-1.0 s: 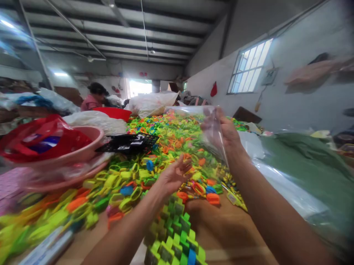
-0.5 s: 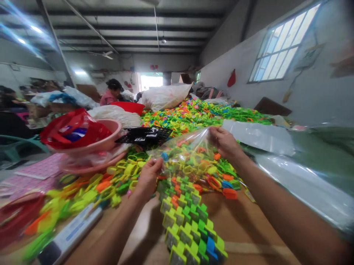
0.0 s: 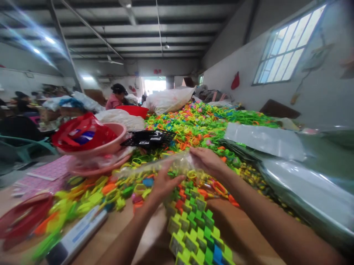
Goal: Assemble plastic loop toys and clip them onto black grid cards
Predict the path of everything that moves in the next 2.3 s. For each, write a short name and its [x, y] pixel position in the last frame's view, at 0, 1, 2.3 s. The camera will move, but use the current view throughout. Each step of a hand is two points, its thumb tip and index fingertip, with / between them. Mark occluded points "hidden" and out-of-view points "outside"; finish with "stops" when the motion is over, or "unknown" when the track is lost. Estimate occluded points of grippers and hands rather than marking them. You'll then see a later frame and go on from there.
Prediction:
clear plastic bag: [160, 166] [158, 169] [172, 159]
left hand: [184, 175]/[178, 159] [166, 160]/[159, 168] [152, 147]/[148, 148]
right hand: [188, 148]/[192, 155] [180, 158]/[185, 160] [192, 145]/[197, 149]

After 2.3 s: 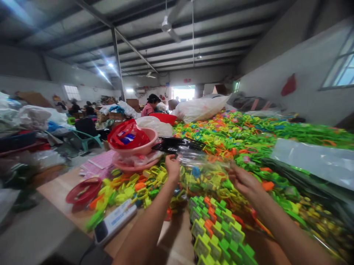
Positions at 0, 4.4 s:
clear plastic bag: [202, 171] [202, 205]
card filled with colorful loop toys: [218, 232] outside
left hand: [182, 155]/[177, 155] [184, 256]/[184, 260]

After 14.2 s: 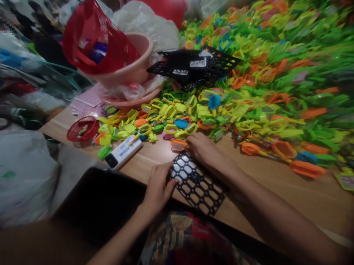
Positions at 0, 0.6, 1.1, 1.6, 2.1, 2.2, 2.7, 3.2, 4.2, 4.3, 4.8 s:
black grid card: [196, 184] [200, 176] [200, 175] [208, 176] [210, 174] [210, 171] [207, 177] [208, 180] [210, 177] [208, 179] [209, 180]
orange loop toy: [178, 146] [178, 160] [166, 167] [174, 165] [176, 171] [176, 173] [174, 172] stops
orange loop toy: [249, 149] [249, 149] [249, 149] [226, 141] [187, 156] [176, 165] [174, 164] stops
green loop toy: [217, 135] [217, 135] [217, 135] [217, 135] [217, 135] [217, 135] [210, 140] [200, 144] [180, 154] stops
yellow loop toy: hidden hidden hidden hidden hidden hidden hidden hidden hidden [262, 123] [237, 160]
left hand: [177, 178]/[174, 163] [179, 178]/[171, 155] [183, 174]/[173, 155] [175, 166]/[174, 153] [180, 169]/[179, 155] [180, 170]/[180, 154] [181, 168]/[181, 156] [181, 169]/[182, 158] [179, 168]/[179, 162] [180, 168]/[179, 164] [179, 171]/[178, 167]
right hand: [190, 145]/[187, 146] [177, 169]/[174, 170] [227, 150]/[222, 148] [233, 157]/[228, 155] [190, 166]/[183, 166] [185, 172]/[177, 169] [222, 146]/[210, 140] [213, 146]/[210, 147] [240, 132]/[227, 126] [258, 127]/[248, 123] [243, 147]/[234, 148]

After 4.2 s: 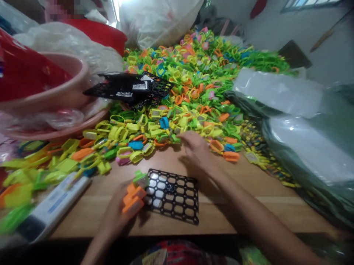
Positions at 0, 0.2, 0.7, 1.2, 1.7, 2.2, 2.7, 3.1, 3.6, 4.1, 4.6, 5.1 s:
black grid card: [171, 194] [171, 197] [171, 199] [174, 201] [173, 204] [175, 201] [175, 204] [175, 205] [175, 199] [174, 202] [173, 194] [174, 192]
orange loop toy: [133, 205] [131, 206] [131, 208] [133, 208] [134, 208] [134, 209] [133, 210] [134, 212] [136, 207] [141, 204] [144, 202] [141, 205]
orange loop toy: [136, 193] [134, 194] [134, 195] [136, 196] [137, 195] [137, 196] [135, 198] [136, 200] [138, 194] [145, 189] [148, 187] [145, 191]
green loop toy: [141, 179] [140, 181] [141, 181] [144, 181] [145, 181] [144, 181] [143, 183] [144, 185] [145, 180] [150, 176] [153, 174] [151, 176]
yellow loop toy: hidden [197, 133] [190, 168] [185, 168] [154, 167] [149, 173] [149, 174] [149, 175] [150, 169] stops
yellow loop toy: hidden hidden hidden hidden hidden [183, 148] [166, 157] [153, 167] [152, 161] stops
orange loop toy: [160, 144] [160, 144] [160, 144] [160, 144] [160, 144] [160, 144] [160, 144] [160, 144] [166, 155] [166, 167] [158, 195] [148, 210]
left hand: [139, 198]/[140, 191] [140, 198]/[140, 192] [140, 202]/[140, 197] [141, 203]/[142, 196] [141, 204]/[144, 194] [142, 202]/[142, 196] [142, 205]/[141, 197] [142, 205]/[143, 198] [142, 202]/[143, 196] [145, 199]/[146, 192] [145, 200]/[146, 187] [145, 201]/[145, 188]
right hand: [183, 144]/[173, 142] [196, 136]/[190, 135] [190, 156]/[185, 158] [190, 165]/[184, 165] [156, 178]/[150, 179] [179, 158]/[178, 159] [160, 171]/[159, 170] [159, 172]/[152, 174] [173, 159]/[172, 159] [168, 181]/[167, 178] [154, 208]/[156, 210] [157, 209]/[149, 216]

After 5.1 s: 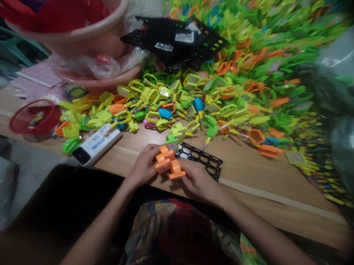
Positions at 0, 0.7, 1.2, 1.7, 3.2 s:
black grid card: [196, 163] [194, 172] [198, 164] [192, 171] [190, 170]
orange loop toy: [163, 164] [154, 165] [159, 167] [149, 167] [147, 165]
orange loop toy: [165, 155] [159, 156] [162, 157] [153, 157] [150, 156]
green loop toy: [173, 144] [167, 146] [171, 146] [161, 147] [159, 145]
yellow loop toy: [176, 135] [173, 138] [175, 139] [168, 140] [166, 138]
yellow loop toy: [179, 129] [178, 133] [179, 132] [172, 133] [171, 132]
orange loop toy: [176, 170] [170, 173] [174, 172] [165, 175] [163, 173]
green loop toy: [211, 127] [198, 149] [183, 161] [171, 164] [170, 161]
yellow loop toy: [192, 127] [192, 127] [192, 127] [184, 134] [173, 151]
left hand: [167, 162]/[168, 152] [163, 164]/[163, 159] [167, 166]/[167, 154] [160, 167]/[159, 154] [158, 165]/[156, 152]
right hand: [179, 172]/[172, 175] [193, 159]/[186, 156] [186, 169]/[178, 171] [194, 140]/[191, 140] [194, 140]/[190, 136]

